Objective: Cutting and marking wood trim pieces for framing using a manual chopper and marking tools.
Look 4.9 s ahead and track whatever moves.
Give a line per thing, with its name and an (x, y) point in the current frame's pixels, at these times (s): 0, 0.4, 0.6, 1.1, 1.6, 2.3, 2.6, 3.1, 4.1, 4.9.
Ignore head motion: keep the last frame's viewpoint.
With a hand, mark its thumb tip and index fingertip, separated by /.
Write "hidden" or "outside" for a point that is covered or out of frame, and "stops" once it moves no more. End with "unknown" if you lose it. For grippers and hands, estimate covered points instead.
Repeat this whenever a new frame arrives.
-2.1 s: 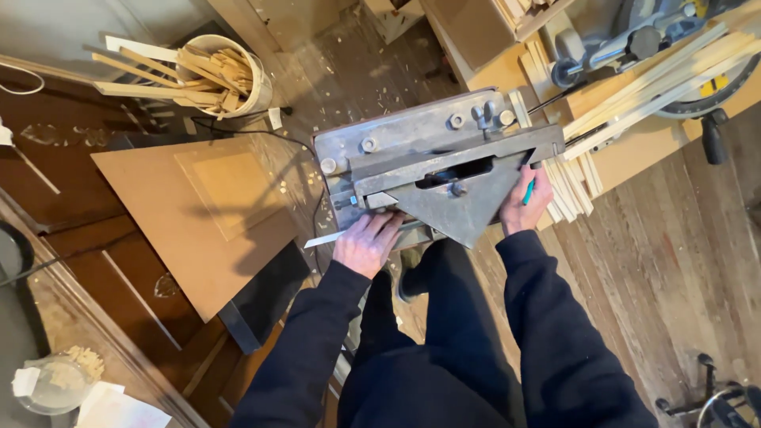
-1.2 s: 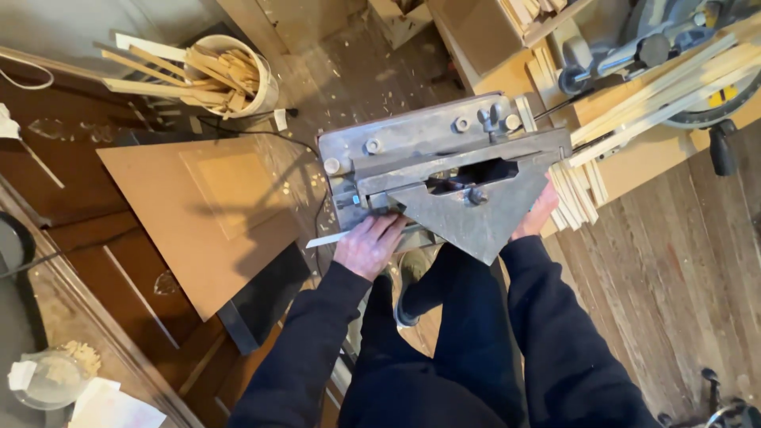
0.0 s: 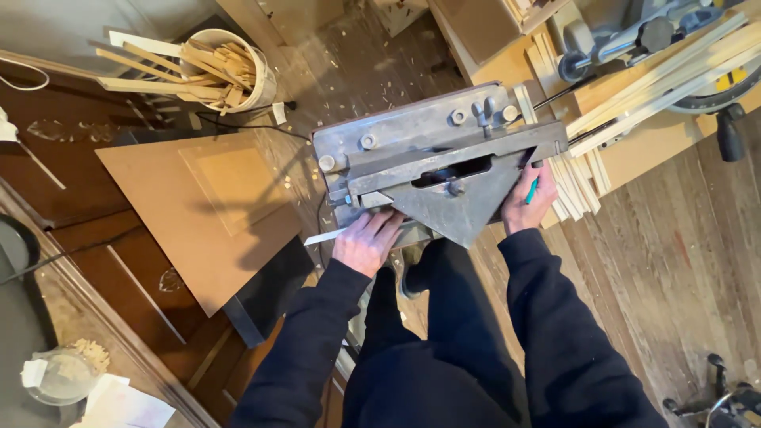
teal pencil: (531, 190) (529, 183) (532, 186) (533, 193) (532, 193) (526, 186) (528, 180) (546, 150) (748, 338) (606, 246)
short mitred wood strip: (363, 229) (360, 223) (362, 228) (364, 233) (365, 233) (352, 233) (357, 224) (332, 329) (642, 256) (579, 235)
short wood template strip: (527, 109) (527, 109) (527, 109) (527, 109) (527, 109) (527, 109) (527, 109) (548, 140) (715, 414) (642, 273)
left hand: (396, 232)/(399, 217) (395, 228)/(400, 211) (395, 231)/(400, 214) (395, 232)/(401, 217) (393, 233)/(402, 215) (387, 232)/(386, 218) (374, 231)/(374, 214) (329, 333)/(317, 319) (660, 290)/(664, 184) (595, 271)/(593, 208)
right hand: (532, 163)/(528, 157) (534, 161)/(521, 161) (534, 164)/(526, 166) (515, 171)/(527, 160) (533, 165)/(525, 166) (530, 165)/(513, 163) (527, 160)/(516, 157) (534, 156)/(541, 154) (619, 332)/(671, 288) (530, 258)/(556, 200)

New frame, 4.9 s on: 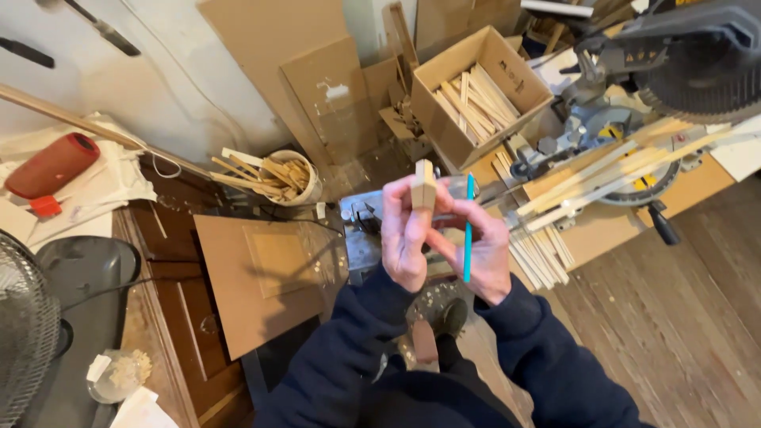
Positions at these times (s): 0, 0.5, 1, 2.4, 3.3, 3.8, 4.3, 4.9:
teal pencil: (468, 228) (474, 225) (539, 303) (722, 305) (691, 387) outside outside outside
short mitred wood strip: (419, 196) (440, 186) (537, 225) (532, 259) hidden hidden hidden hidden
short wood template strip: (429, 199) (451, 188) (544, 234) (680, 283) (642, 338) outside (597, 405) (549, 378)
long pale wood strip: hidden hidden hidden hidden (610, 375) outside (563, 425) (532, 357)
left hand: (425, 211)/(428, 186) (470, 188)/(452, 172) (556, 256)/(543, 208) (521, 230)/(513, 233) (572, 300)/(581, 309) (542, 360)/(549, 374) (538, 337)/(558, 349) (527, 354)/(545, 346)
right hand: (425, 236)/(437, 202) (439, 233)/(448, 203) (502, 289)/(514, 277) (691, 306)/(695, 292) (647, 378)/(640, 365) outside (585, 413)/outside (542, 406)/(575, 422)

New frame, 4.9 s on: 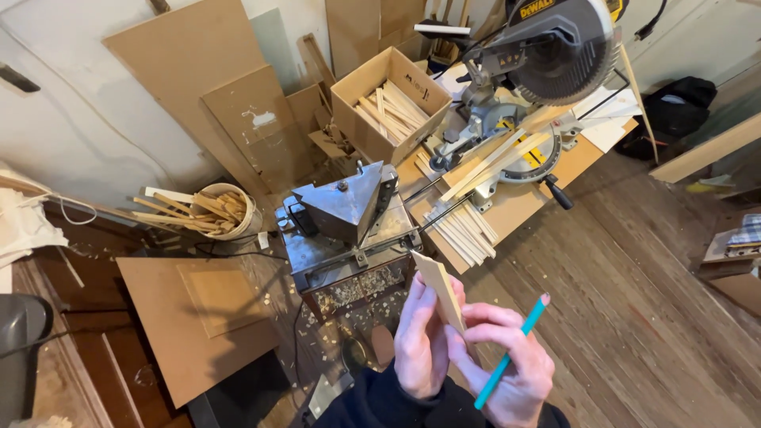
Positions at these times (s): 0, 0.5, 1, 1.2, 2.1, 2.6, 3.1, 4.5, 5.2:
teal pencil: (511, 353) (546, 392) (549, 402) (548, 402) (546, 401) (543, 383) (511, 340) (477, 366) (485, 352)
short wood template strip: (451, 307) (452, 347) (450, 363) (451, 365) (451, 364) (433, 351) (443, 359) (324, 357) (327, 337)
long pale wood strip: (433, 291) (439, 330) (436, 344) (437, 345) (437, 344) (420, 329) (433, 340) (436, 339) (454, 341)
left hand: (428, 289)/(441, 280) (437, 341)/(461, 344) (437, 354)/(462, 356) (440, 356)/(463, 359) (440, 356)/(463, 361) (444, 379)/(447, 343) (445, 371)/(456, 324) (260, 369)/(285, 338) (312, 359)/(339, 307)
right hand: (447, 331)/(470, 331) (444, 384)/(474, 382) (461, 397)/(475, 394) (459, 400)/(473, 396) (456, 399)/(469, 396) (470, 395)/(488, 382) (439, 367)/(447, 331) (421, 360)/(431, 335) (433, 367)/(426, 332)

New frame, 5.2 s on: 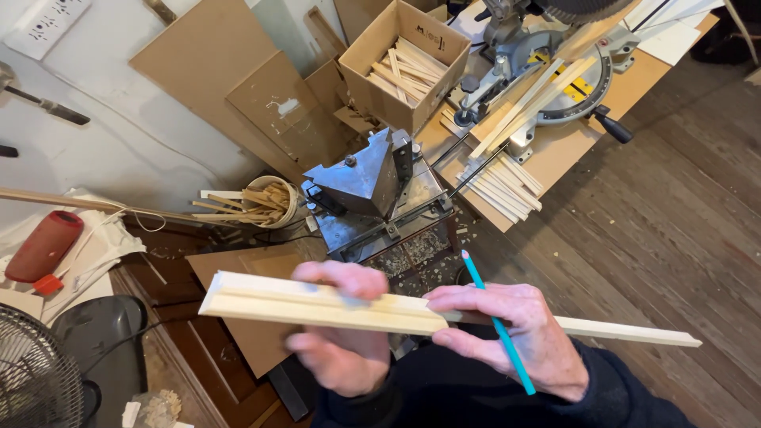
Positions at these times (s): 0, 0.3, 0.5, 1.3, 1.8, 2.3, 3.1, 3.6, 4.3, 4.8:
teal pencil: (497, 322) (493, 318) (552, 346) (532, 342) (522, 344) (583, 366) (550, 314) (523, 195) (543, 259) (482, 203)
short wood template strip: (323, 313) (324, 305) (310, 300) (311, 318) (305, 321) (299, 311) (464, 293) (476, 184) (467, 183) (467, 183)
long pale wood strip: (458, 313) (463, 307) (471, 302) (459, 295) (459, 294) (459, 294) (494, 298) (490, 303) (457, 288) (430, 220)
left hand: (302, 337)/(333, 282) (405, 317)/(400, 278) (380, 305)/(382, 274) (398, 317)/(391, 275) (395, 318)/(388, 275) (382, 311)/(380, 274) (488, 298)/(494, 288) (486, 304)/(495, 301) (408, 288)/(422, 282) (351, 279)/(344, 266)
right hand: (440, 338)/(432, 302) (441, 336)/(437, 293) (524, 332)/(490, 285) (486, 320)/(483, 310) (476, 325)/(473, 310) (516, 335)/(511, 318) (512, 313)/(516, 297) (505, 196)/(507, 188) (524, 273)/(514, 264) (475, 213)/(460, 208)

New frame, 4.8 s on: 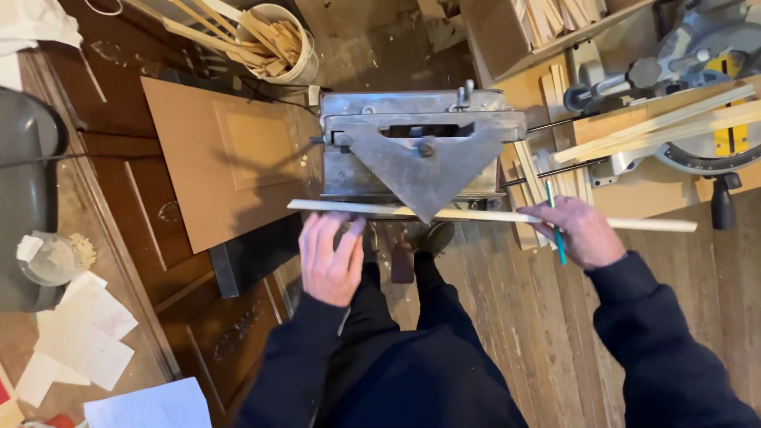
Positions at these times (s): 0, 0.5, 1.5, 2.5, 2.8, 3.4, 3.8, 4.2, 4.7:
teal pencil: (555, 222) (557, 199) (568, 218) hidden hidden (497, 248) (495, 229) (494, 222) (491, 224)
long pale wood strip: (490, 215) (465, 178) (478, 202) (457, 197) (458, 192) (455, 195) (459, 189) stops
left hand: (360, 239)/(360, 223) (349, 193)/(359, 175) (341, 221)/(356, 200) (365, 204)/(366, 189) (367, 201)/(366, 187) stops
right hand: (538, 228)/(524, 211) (534, 195)/(533, 181) (544, 218)/(543, 207) (500, 221)/(504, 209) (498, 212)/(504, 206) (499, 212)/(500, 201) (477, 215)/(477, 200) (475, 212)/(473, 196) (482, 199)/(474, 191)

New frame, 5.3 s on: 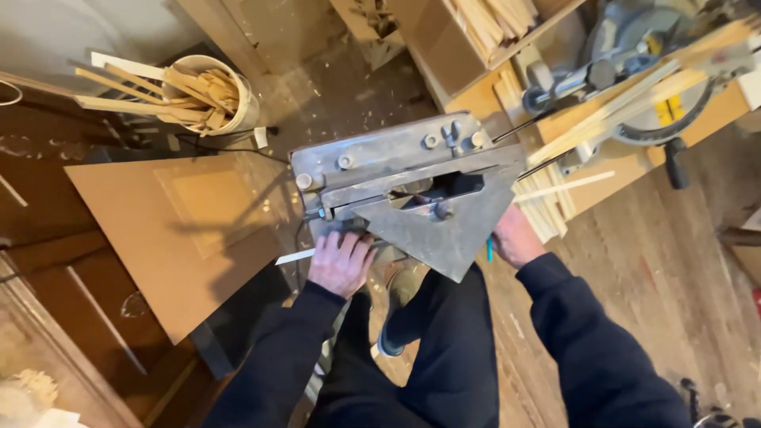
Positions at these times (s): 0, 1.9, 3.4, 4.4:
teal pencil: (490, 246) (635, 172) (503, 227) hidden
long pale wood strip: (446, 218) hidden (343, 265) (343, 265)
pale wood strip offcut: hidden (686, 141) (621, 147) (621, 147)
right hand: (480, 228)/(467, 217) (633, 175)/(624, 163) (499, 204)/(494, 209) (499, 208)/(494, 205)

